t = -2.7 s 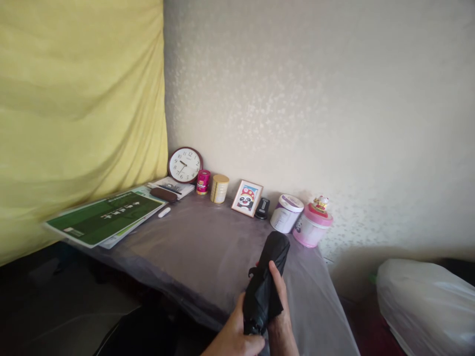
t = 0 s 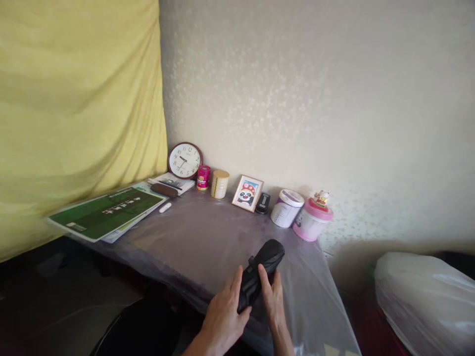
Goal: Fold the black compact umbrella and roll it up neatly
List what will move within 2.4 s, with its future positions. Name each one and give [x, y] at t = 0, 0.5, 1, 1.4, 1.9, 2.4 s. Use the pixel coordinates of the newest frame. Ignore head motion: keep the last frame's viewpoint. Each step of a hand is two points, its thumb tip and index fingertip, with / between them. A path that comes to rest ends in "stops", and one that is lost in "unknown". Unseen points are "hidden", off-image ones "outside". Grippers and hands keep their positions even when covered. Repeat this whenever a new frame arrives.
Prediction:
black compact umbrella: [258, 275] [253, 276] [251, 275] [251, 278] stops
left hand: [246, 308]/[242, 267] [238, 308]/[249, 272] [238, 309]/[252, 282] [238, 317]/[245, 280] [225, 324]/[241, 280] [224, 319]/[239, 282]
right hand: [261, 267]/[265, 264] [258, 276]/[257, 272] [258, 275]/[257, 275] [252, 266]/[250, 263] [253, 270]/[247, 260] [287, 285]/[282, 278]

